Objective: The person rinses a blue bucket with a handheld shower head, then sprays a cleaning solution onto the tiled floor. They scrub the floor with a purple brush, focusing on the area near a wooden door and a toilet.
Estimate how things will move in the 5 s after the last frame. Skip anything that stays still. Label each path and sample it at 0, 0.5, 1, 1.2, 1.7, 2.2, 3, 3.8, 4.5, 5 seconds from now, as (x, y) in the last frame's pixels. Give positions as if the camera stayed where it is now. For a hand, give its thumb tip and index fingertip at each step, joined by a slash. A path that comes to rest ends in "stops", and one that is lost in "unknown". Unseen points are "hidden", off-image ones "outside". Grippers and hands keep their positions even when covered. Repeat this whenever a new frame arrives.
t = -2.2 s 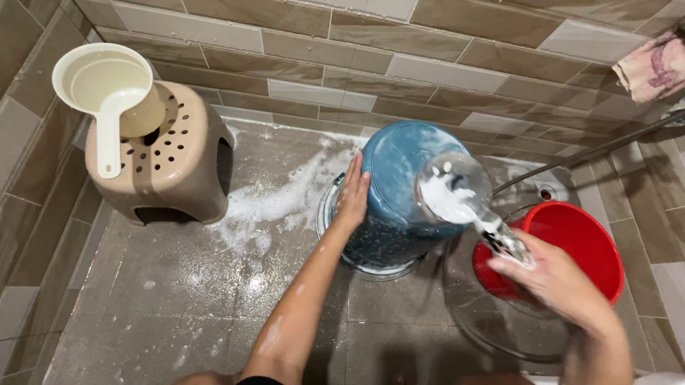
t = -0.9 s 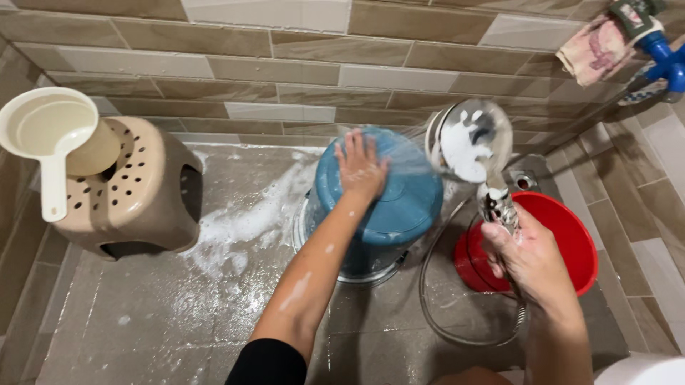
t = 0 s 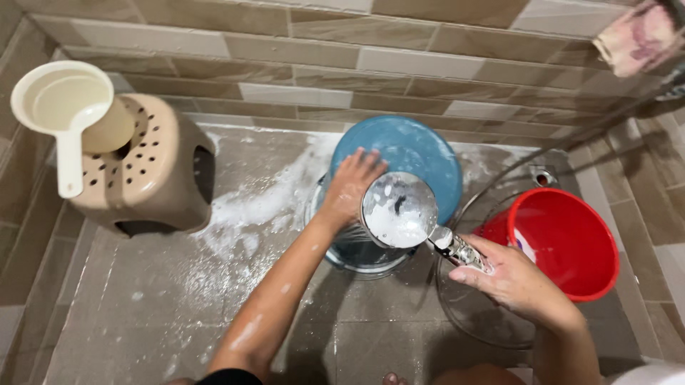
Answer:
blue plastic bucket: (385, 187) (396, 191) (403, 195) (403, 194) (402, 196) (408, 202) (368, 177) (351, 162) (344, 164) (354, 160)
chrome handheld shower head: (412, 217) (357, 201) (359, 203) (363, 198) (368, 212) (377, 204) (455, 140) (465, 163) (366, 124) (428, 152)
left hand: (385, 200)/(385, 161) (313, 230)/(303, 229) (321, 223)/(316, 223) (321, 221)/(314, 219) (326, 215)/(327, 220) (323, 217)/(327, 220) (375, 159)/(362, 149) (353, 245)/(349, 225) (282, 152)/(268, 132) (293, 207)/(292, 204)
right hand: (453, 274)/(448, 242) (379, 255)/(388, 231) (374, 258)/(383, 232) (375, 252)/(385, 234) (382, 262)/(393, 243) (391, 258)/(400, 250) (458, 223)/(453, 215) (480, 231)/(480, 232) (387, 195)/(393, 197) (434, 225)/(430, 210)

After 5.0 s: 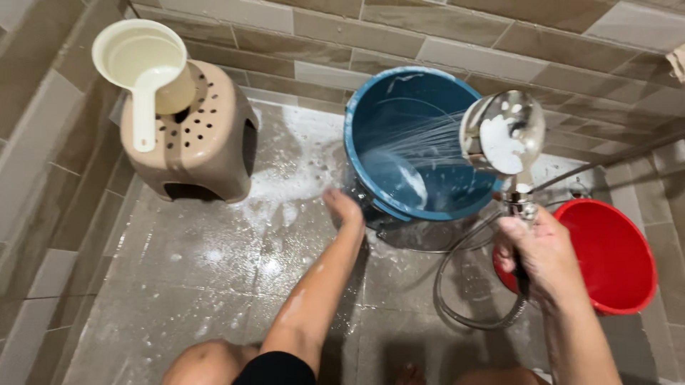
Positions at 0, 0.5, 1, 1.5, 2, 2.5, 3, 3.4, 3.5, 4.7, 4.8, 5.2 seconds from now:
blue plastic bucket: (417, 150) (417, 150) (417, 150) (422, 145) (429, 166) (412, 161) (408, 161) (418, 158) stops
chrome handheld shower head: (506, 148) (447, 165) (431, 158) (389, 143) (423, 153) (425, 169) (423, 168) (414, 164) (411, 165) (446, 196) (445, 210) (535, 245)
left hand: (334, 190)/(332, 188) (378, 234)/(376, 228) (337, 209)/(338, 201) (352, 129)/(351, 136) (392, 192)/(399, 205) (341, 158)/(347, 150) (344, 169)/(349, 157) (341, 161)/(353, 158) (336, 157)/(353, 157) (374, 151)/(352, 126) (392, 165)/(366, 142) (455, 229)/(456, 214)
right hand: (505, 219)/(498, 205) (449, 236)/(454, 222) (436, 225)/(444, 216) (370, 202)/(380, 189) (404, 214)/(411, 206) (395, 219)/(421, 215) (390, 217)/(418, 212) (387, 212)/(409, 210) (386, 214)/(402, 208) (470, 214)/(452, 243) (474, 225)/(456, 253) (561, 255)/(539, 278)

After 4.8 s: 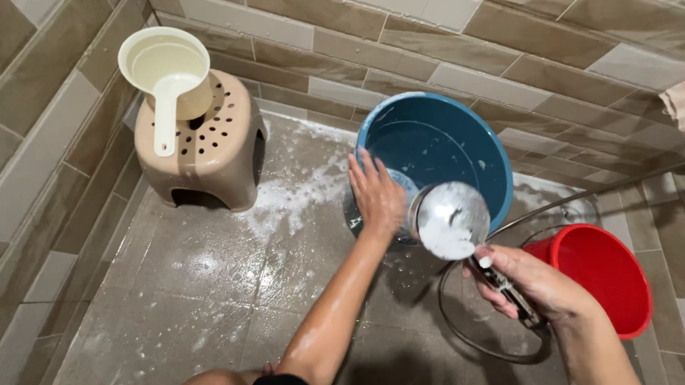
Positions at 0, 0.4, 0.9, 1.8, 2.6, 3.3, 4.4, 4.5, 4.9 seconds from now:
blue plastic bucket: (428, 168) (428, 168) (428, 168) (428, 168) (436, 193) (440, 197) (443, 182) stops
chrome handheld shower head: (460, 230) (541, 267) (582, 253) (510, 130) (531, 193) (493, 197) (455, 164) (452, 162) (449, 162)
left hand: (403, 183)/(378, 160) (462, 248)/(463, 234) (427, 265)/(405, 243) (381, 162)/(381, 141) (375, 168)/(368, 143) (365, 165)/(364, 137) (449, 191)/(437, 195) (453, 199)/(433, 190) (446, 187)/(434, 187)
right hand: (490, 247)/(471, 273) (568, 278)/(545, 300) (608, 274)/(570, 293) (551, 153)/(497, 186) (550, 205)/(523, 236) (509, 209)/(497, 239) (468, 129)/(452, 126) (470, 127)/(454, 121) (459, 125)/(448, 135)

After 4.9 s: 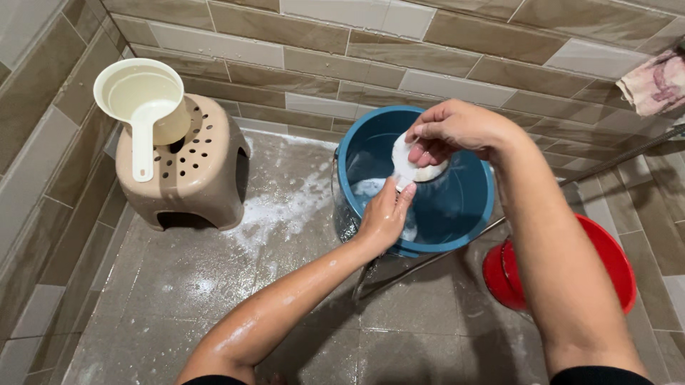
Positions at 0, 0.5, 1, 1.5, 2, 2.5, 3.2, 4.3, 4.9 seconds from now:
blue plastic bucket: (413, 184) (413, 184) (413, 184) (412, 184) (386, 199) (391, 186) (388, 186) (396, 187) (356, 206)
chrome handheld shower head: (414, 164) (419, 163) (408, 166) (356, 157) (351, 175) (324, 190) (307, 186) (250, 203) (345, 127)
left hand: (413, 187)/(404, 189) (413, 191)/(400, 188) (406, 199)/(393, 186) (352, 191)/(338, 164) (339, 208)/(331, 186) (326, 215)/(310, 200) (311, 210)/(293, 199) (262, 230)/(248, 231) (345, 161)/(323, 152)
right hand: (418, 128)/(410, 139) (435, 150)/(422, 145) (421, 164)/(410, 163) (473, 198)/(486, 189) (441, 181)/(437, 150) (409, 186)/(422, 166) (356, 162)/(342, 139) (363, 154)/(349, 132) (427, 198)/(424, 179)

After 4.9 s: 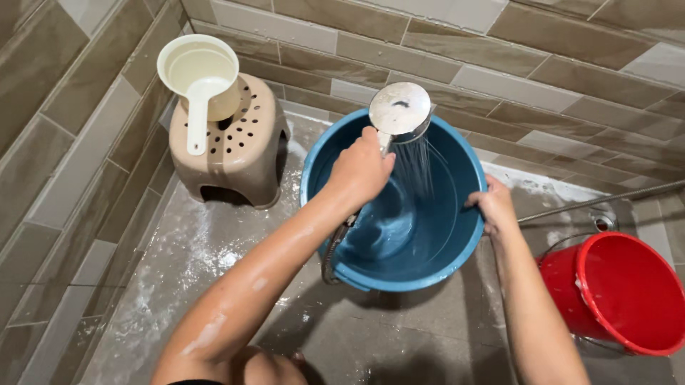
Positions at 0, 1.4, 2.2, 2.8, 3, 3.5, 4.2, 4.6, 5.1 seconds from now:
blue plastic bucket: (394, 201) (407, 193) (407, 193) (408, 193) (421, 180) (460, 187) (431, 163) (405, 173) (388, 188)
chrome handheld shower head: (397, 120) (399, 138) (482, 130) (511, 199) (471, 210) (586, 178) (612, 228) (590, 150) (574, 144)
left hand: (394, 155)/(371, 143) (393, 181)/(372, 166) (418, 163)/(426, 156) (403, 271)/(406, 254) (413, 248)/(417, 242) (381, 141)/(381, 147) (334, 184)/(351, 192) (315, 193)/(330, 200) (306, 209)/(314, 211)
right hand: (468, 201)/(467, 181) (411, 119)/(392, 122) (471, 200)/(479, 184) (529, 256)/(532, 241) (497, 273)/(488, 239) (559, 251)/(568, 235) (605, 297)/(617, 285) (569, 236)/(569, 214) (560, 215)/(563, 202)

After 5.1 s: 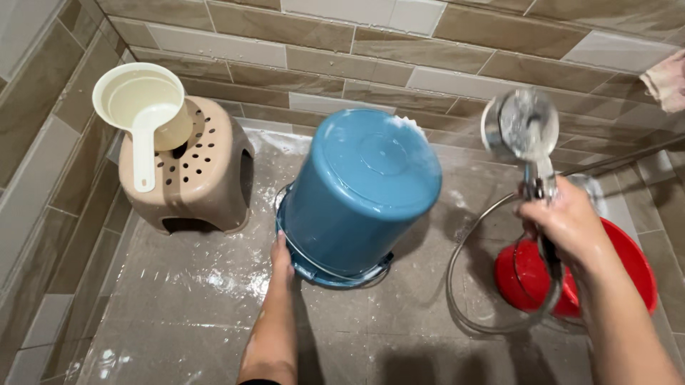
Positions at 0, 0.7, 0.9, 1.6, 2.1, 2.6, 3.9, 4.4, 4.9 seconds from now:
blue plastic bucket: (359, 195) (368, 191) (380, 195) (359, 162) (371, 172) (352, 176) (395, 245) (384, 266) (377, 260)
chrome handheld shower head: (524, 137) (482, 164) (458, 148) (463, 125) (466, 156) (462, 163) (469, 173) (458, 199) (486, 190)
left hand: (279, 226)/(289, 227) (282, 212)/(291, 221) (295, 197)/(301, 206) (383, 192)/(377, 176) (400, 202)/(387, 185) (399, 215)/(398, 195) (420, 199)/(414, 165) (411, 209)/(408, 198) (373, 190)/(340, 180)
right hand: (520, 208)/(522, 194) (502, 225)/(499, 204) (475, 223)/(472, 199) (480, 208)/(476, 187) (487, 229)/(479, 207) (476, 234)/(470, 215) (480, 240)/(474, 219) (493, 261)/(479, 225) (497, 253)/(493, 236)

